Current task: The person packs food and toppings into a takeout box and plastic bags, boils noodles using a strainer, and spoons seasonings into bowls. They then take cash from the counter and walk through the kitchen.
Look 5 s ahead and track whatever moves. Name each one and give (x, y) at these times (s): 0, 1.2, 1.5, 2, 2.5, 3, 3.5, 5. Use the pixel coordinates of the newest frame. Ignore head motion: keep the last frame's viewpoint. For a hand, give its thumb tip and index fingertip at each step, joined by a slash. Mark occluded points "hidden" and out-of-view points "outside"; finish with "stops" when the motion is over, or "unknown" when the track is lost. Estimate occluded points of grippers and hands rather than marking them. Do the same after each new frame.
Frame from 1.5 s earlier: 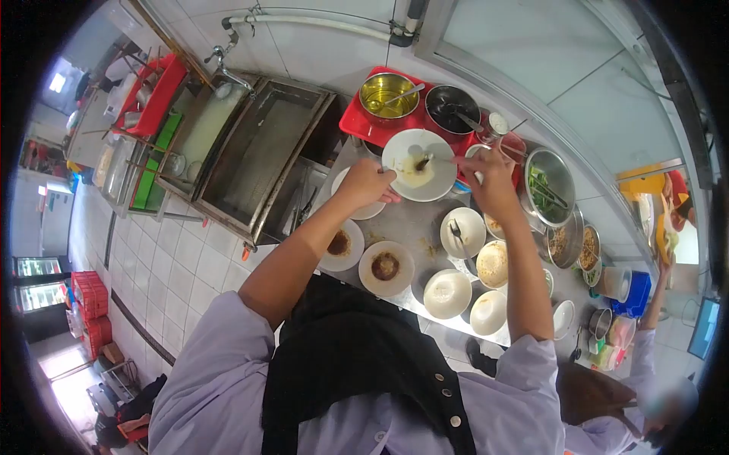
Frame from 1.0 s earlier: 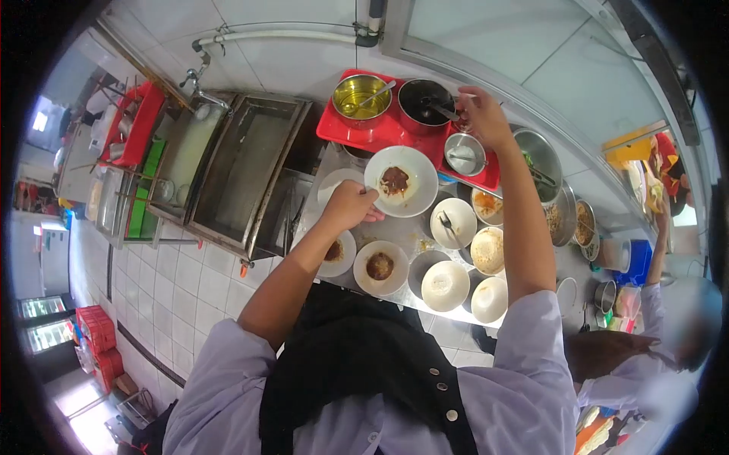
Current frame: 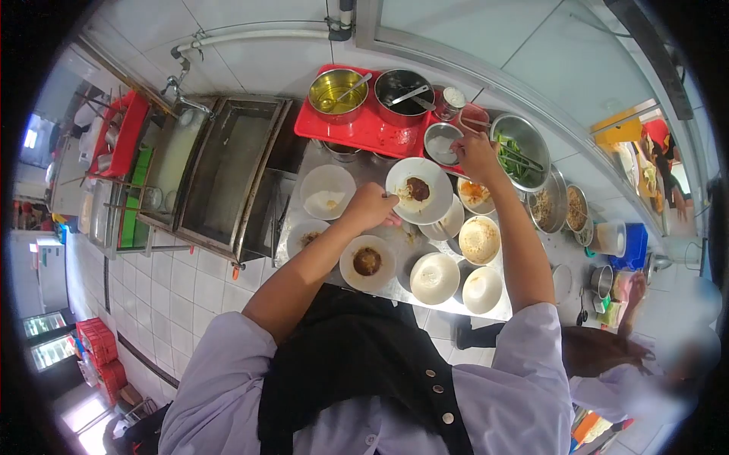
thin long-handled seasoning spoon: (474, 99) (474, 99) (474, 99) (474, 99) (480, 117) (454, 165) hidden hidden
metal seasoning shaker: (451, 102) (451, 102) (451, 102) (451, 102) (451, 102) (451, 102) (451, 100) (457, 198)
right hand: (457, 150)/(456, 149) (464, 151)/(461, 150) (465, 160)/(461, 156) (483, 118)/(481, 121) (487, 117)/(483, 118) (472, 167)/(465, 160) (457, 109)/(457, 87) (424, 209)/(447, 192)

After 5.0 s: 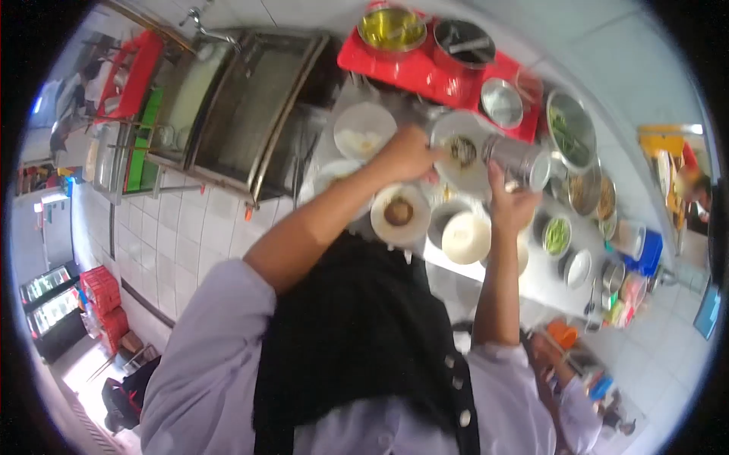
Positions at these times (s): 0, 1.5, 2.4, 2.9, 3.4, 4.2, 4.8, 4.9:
white bowl with dark sauce: (461, 149) (459, 250) (537, 301) (543, 286) stops
metal seasoning shaker: (518, 162) (517, 64) stops
left hand: (440, 155)/(430, 165) (442, 252)/(430, 262) (527, 309)/(518, 311) unknown
right hand: (484, 166)/(509, 154) (543, 272)/(559, 265) (594, 290)/(598, 288) unknown

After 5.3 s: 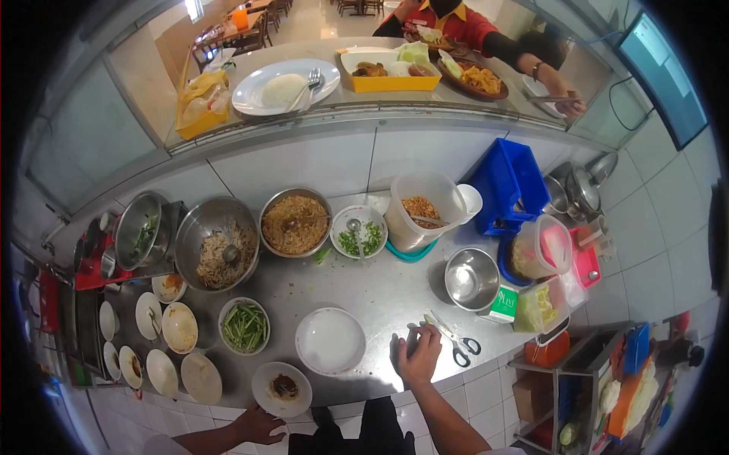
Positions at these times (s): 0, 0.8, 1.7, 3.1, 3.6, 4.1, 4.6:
bunch of banknotes: (551, 100) (551, 100) (567, 142) hidden (102, 427) hidden hidden
left hand: (284, 435)/(282, 424) (278, 436)/(276, 425) (281, 431)/(279, 422) outside outside unknown
right hand: (402, 340)/(416, 328) (579, 163)/(568, 174) (574, 146)/(570, 156) unknown

